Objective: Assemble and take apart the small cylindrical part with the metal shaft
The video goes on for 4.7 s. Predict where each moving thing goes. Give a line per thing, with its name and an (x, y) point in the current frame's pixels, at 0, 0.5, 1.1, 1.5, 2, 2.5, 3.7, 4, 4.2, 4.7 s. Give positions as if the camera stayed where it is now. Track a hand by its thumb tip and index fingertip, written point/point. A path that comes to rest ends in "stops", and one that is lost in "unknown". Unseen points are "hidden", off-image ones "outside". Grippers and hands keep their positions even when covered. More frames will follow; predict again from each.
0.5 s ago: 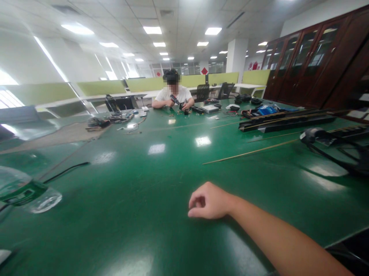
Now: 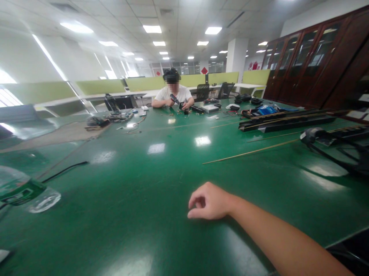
small cylindrical rotor with metal shaft: hidden (132, 208) (188, 200) (186, 199) (187, 196) (188, 197) (186, 198) (187, 195) stops
right hand: (188, 220)/(190, 212) (189, 215)/(194, 206) (192, 214)/(199, 204) (193, 212)/(199, 205) (189, 210)/(200, 202) (189, 211)/(200, 202) (190, 212)/(194, 205) (191, 210)/(193, 202) (191, 209)/(192, 202) (192, 200)/(192, 194)

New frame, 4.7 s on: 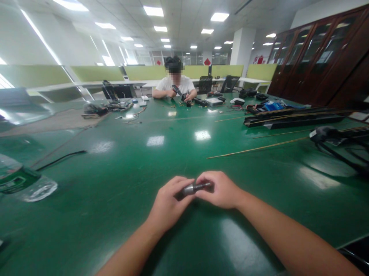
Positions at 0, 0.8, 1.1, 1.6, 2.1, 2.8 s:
small cylindrical rotor with metal shaft: (191, 189) (190, 191) (189, 191) (188, 190) (186, 189) (177, 180)
left hand: (194, 194)/(197, 183) (192, 195)/(192, 189) (191, 194)/(191, 188) (190, 194)/(190, 188) (189, 193)/(188, 186) (180, 184)/(178, 177)
right hand: (197, 195)/(197, 188) (197, 196)/(198, 195) (198, 195)/(197, 194) (198, 194)/(199, 194) (200, 191)/(199, 192) (204, 183)/(203, 184)

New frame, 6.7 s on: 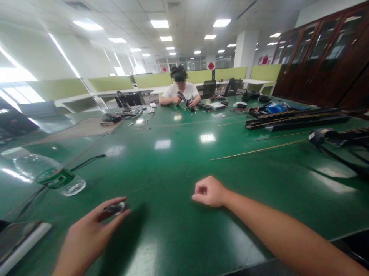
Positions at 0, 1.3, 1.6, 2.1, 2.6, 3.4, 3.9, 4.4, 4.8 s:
small cylindrical rotor with metal shaft: (116, 208) (187, 182) (187, 181) (189, 177) (192, 177) (191, 178) stops
left hand: (131, 207)/(128, 199) (191, 183)/(195, 179) (193, 182)/(196, 177) (195, 183)/(193, 175) (194, 181)/(196, 174) (192, 184)/(193, 176) (191, 182)/(190, 171) (191, 180)/(190, 176) (193, 181)/(191, 175)
right hand: (193, 198)/(198, 199) (192, 183)/(200, 184) (192, 181)/(199, 184) (193, 177)/(199, 183) (194, 182)/(198, 183) (193, 185)/(197, 185) (194, 184)/(197, 182) (197, 183)/(193, 179) (196, 181)/(193, 178)

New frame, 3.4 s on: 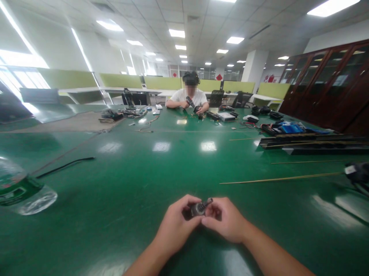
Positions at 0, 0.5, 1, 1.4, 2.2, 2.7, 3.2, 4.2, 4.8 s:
small cylindrical rotor with metal shaft: (199, 209) (195, 209) (196, 209) (196, 208) (196, 206) (196, 205) (195, 205) (193, 203) (192, 203)
left hand: (201, 218)/(203, 206) (200, 216)/(199, 198) (201, 214)/(200, 206) (203, 215)/(200, 203) (203, 214)/(199, 201) (202, 213)/(199, 200) (201, 213)/(198, 199) (200, 210)/(196, 197) (200, 210)/(195, 197)
right hand: (202, 221)/(208, 220) (204, 220)/(208, 216) (208, 216)/(203, 210) (206, 214)/(203, 209) (206, 212)/(205, 209) (206, 211)/(205, 209) (206, 209)/(206, 209) (208, 205)/(208, 205) (210, 203)/(211, 205)

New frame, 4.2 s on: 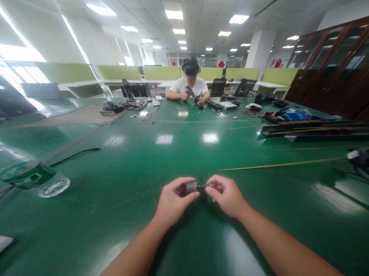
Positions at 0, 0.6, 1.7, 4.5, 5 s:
small cylindrical rotor with metal shaft: (193, 187) (192, 186) (180, 174) hidden hidden
left hand: (199, 193)/(196, 182) (198, 192)/(195, 182) (186, 174)/(183, 171) unknown
right hand: (206, 189)/(207, 189) (209, 187)/(209, 188) (226, 171)/(227, 188) (211, 184)/(213, 197) (209, 186)/(213, 198)

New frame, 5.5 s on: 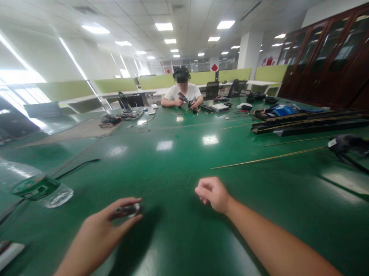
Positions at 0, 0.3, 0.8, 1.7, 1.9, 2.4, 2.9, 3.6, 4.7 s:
small cylindrical rotor with metal shaft: (132, 209) (189, 193) (188, 197) (189, 201) (191, 197) (190, 195) (188, 189) stops
left hand: (152, 211)/(151, 199) (196, 197)/(197, 188) (195, 200)/(195, 193) (193, 199)/(197, 195) (194, 200)/(196, 188) (197, 200)/(196, 191) (193, 194)/(192, 185) stops
right hand: (194, 190)/(202, 199) (193, 198)/(204, 204) (193, 202)/(204, 205) (194, 202)/(204, 205) (194, 201)/(204, 205) (194, 203)/(203, 205) (193, 197)/(196, 195) (199, 193)/(194, 185) (196, 193)/(193, 190)

